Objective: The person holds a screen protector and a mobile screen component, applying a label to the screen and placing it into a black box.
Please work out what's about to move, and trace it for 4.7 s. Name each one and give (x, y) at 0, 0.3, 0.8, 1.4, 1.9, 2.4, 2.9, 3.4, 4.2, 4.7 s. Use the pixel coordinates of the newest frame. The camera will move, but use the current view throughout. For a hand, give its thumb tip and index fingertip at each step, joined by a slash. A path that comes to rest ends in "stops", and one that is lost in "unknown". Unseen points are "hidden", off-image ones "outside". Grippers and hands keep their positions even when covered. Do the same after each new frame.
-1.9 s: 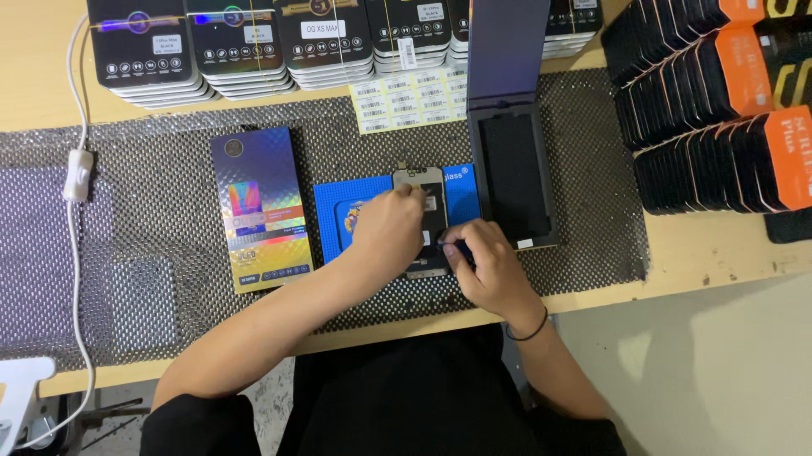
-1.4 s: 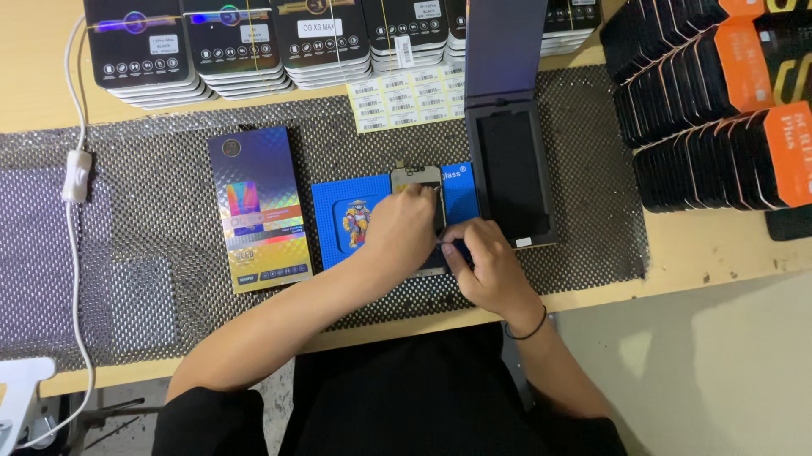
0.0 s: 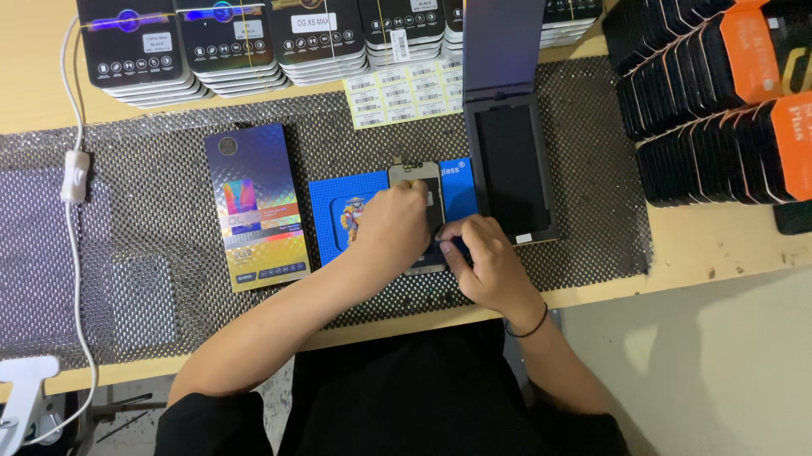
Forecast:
black squeegee card with pale edge: hidden hidden hidden hidden (391, 179) (351, 172) (355, 183) (358, 185) (399, 218) (408, 208)
left hand: (412, 217)/(414, 205) (404, 223)/(407, 207) (401, 223)/(404, 206) (396, 229)/(395, 211) (389, 192)/(381, 183) (345, 165)/(347, 168) (351, 173)/(348, 181) (357, 177)/(351, 183) (410, 242)/(413, 206) (405, 217)/(405, 204)
right hand: (442, 245)/(444, 242) (442, 245)/(444, 243) (443, 245)/(445, 242) (444, 244)/(445, 243) (443, 243)/(444, 242) (436, 239)/(432, 233) (422, 220)/(420, 222) (428, 225)/(428, 211) (402, 226)/(392, 198) (410, 209)/(403, 194)

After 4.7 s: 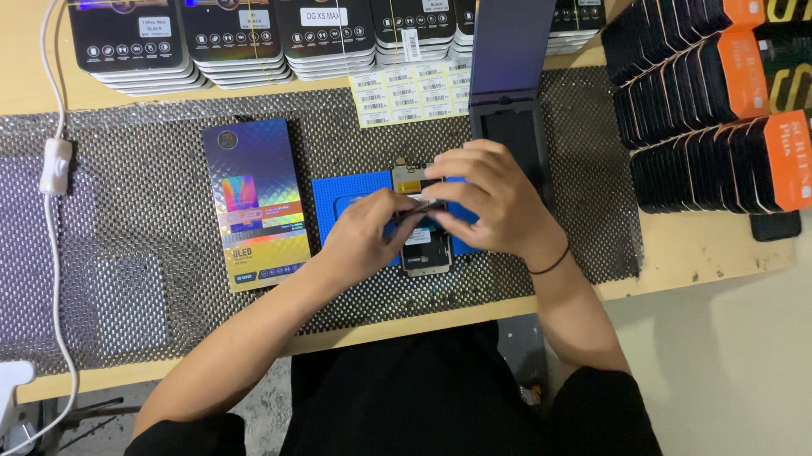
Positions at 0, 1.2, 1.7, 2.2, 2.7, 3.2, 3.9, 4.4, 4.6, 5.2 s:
left hand: (415, 217)/(417, 204) (415, 244)/(387, 169) stops
right hand: (426, 210)/(421, 195) (456, 188)/(435, 209) (442, 183)/(434, 207) (440, 186)/(436, 207) (452, 183)/(435, 200) (445, 186)/(428, 202) (441, 186)/(426, 203) (440, 185)/(425, 203) (445, 186)/(431, 207) (450, 183)/(442, 209)

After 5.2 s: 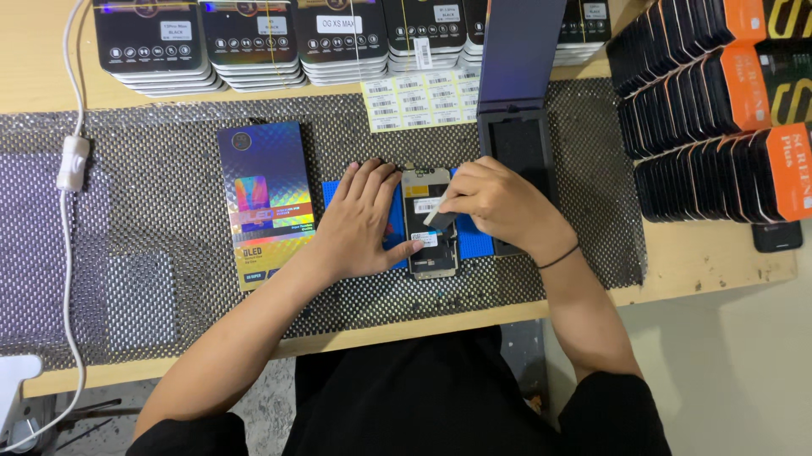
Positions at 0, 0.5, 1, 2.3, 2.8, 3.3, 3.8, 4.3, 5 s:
black squeegee card with pale edge: (441, 217) (437, 214) (432, 216) (430, 219) (440, 223) (425, 218) stops
right hand: (460, 188)/(452, 213) (456, 189)/(451, 213) (457, 190)/(450, 215) (440, 198)/(445, 217) (450, 199)/(453, 218) (440, 197)/(441, 217) (444, 198)/(447, 215) (439, 200)/(442, 220) (436, 195)/(439, 214)

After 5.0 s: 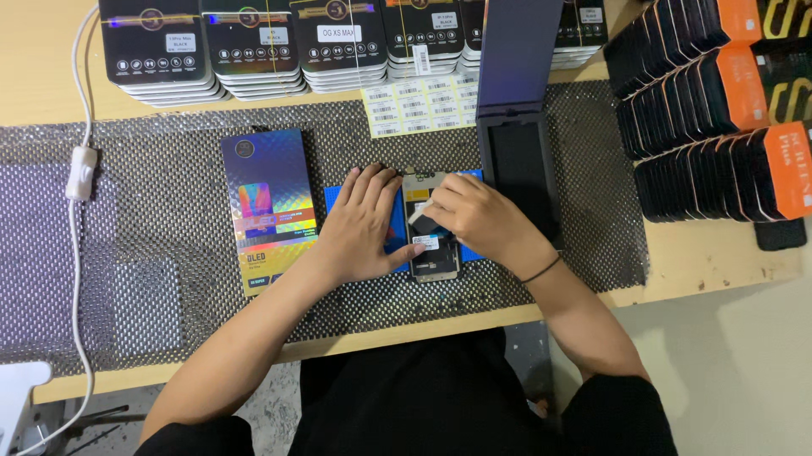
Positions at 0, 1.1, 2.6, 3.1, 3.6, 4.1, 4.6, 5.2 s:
black squeegee card with pale edge: (425, 219) (443, 214) (457, 210) (456, 210) (458, 208) hidden hidden hidden
left hand: (425, 253)/(399, 180) (424, 252)/(399, 180) (420, 253)/(411, 196) stops
right hand: (437, 198)/(441, 216) (459, 193)/(464, 215) (446, 218)/(453, 221) (445, 218)/(453, 223) (445, 212)/(452, 216) (460, 211)/(453, 226) (455, 211)/(447, 227) (455, 208)/(444, 224)

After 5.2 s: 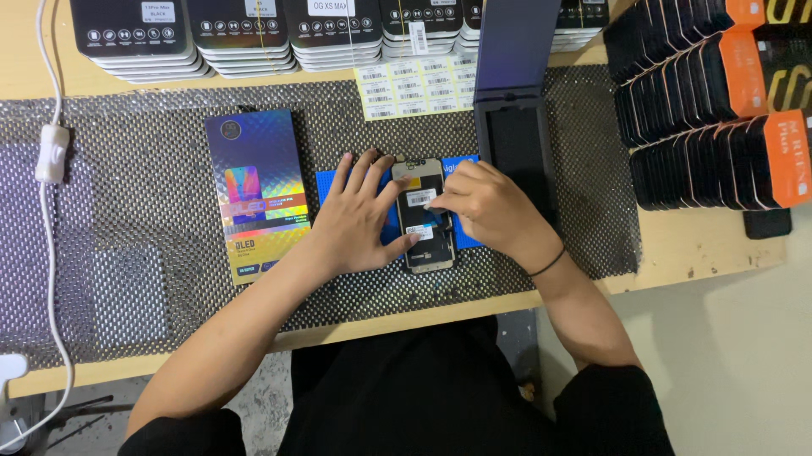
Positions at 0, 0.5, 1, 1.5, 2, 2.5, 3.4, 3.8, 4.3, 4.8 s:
black squeegee card with pale edge: hidden hidden hidden hidden hidden hidden hidden hidden (495, 176) (470, 178)
left hand: (414, 241)/(406, 183) (415, 241)/(405, 183) (415, 240)/(403, 178) (417, 242)/(403, 178) (416, 241)/(403, 177) (416, 241)/(402, 178) (416, 241)/(402, 179) (414, 242)/(401, 177) (414, 210)/(387, 160) (405, 203)/(382, 161)
right hand: (451, 196)/(439, 212) (445, 202)/(431, 213) (424, 202)/(416, 205) (414, 198)/(411, 199) (419, 199)/(417, 200) (436, 192)/(438, 196) (455, 196)/(451, 213) (434, 208)/(435, 216) (502, 156)/(490, 136) (474, 172)/(465, 135)

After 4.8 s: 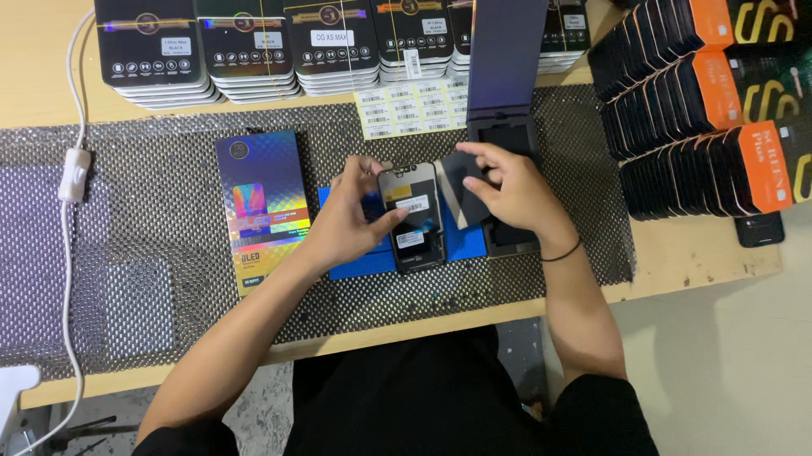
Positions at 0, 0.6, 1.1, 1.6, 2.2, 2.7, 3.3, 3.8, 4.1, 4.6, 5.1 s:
phone screen assembly: (412, 218) (386, 193) (408, 161) (372, 180) (404, 167) (402, 171) (406, 171) (409, 170) (408, 170) (397, 191) (417, 208)
black squeegee card with pale edge: (463, 189) (443, 207) (449, 227) (449, 227) (449, 227) (449, 227) (449, 227) (449, 227) (449, 227) (447, 207) (469, 180)
left hand: (402, 213)/(380, 174) (371, 172)/(375, 163) (395, 197)/(373, 153) (391, 200)/(410, 177) (390, 190)/(379, 178) (392, 187)/(384, 176) (366, 171)/(384, 172) (404, 199)/(405, 192) (403, 201)/(401, 193) (394, 220)/(383, 199) (412, 234)/(397, 214)
right hand: (468, 183)/(458, 149) (439, 205)/(431, 178) (413, 211)/(419, 196) (406, 219)/(409, 171) (425, 199)/(434, 160) (420, 198)/(421, 164) (422, 196)/(420, 164) (430, 197)/(430, 161) (438, 190)/(440, 151) (438, 228)/(450, 181) (473, 191)/(476, 177)

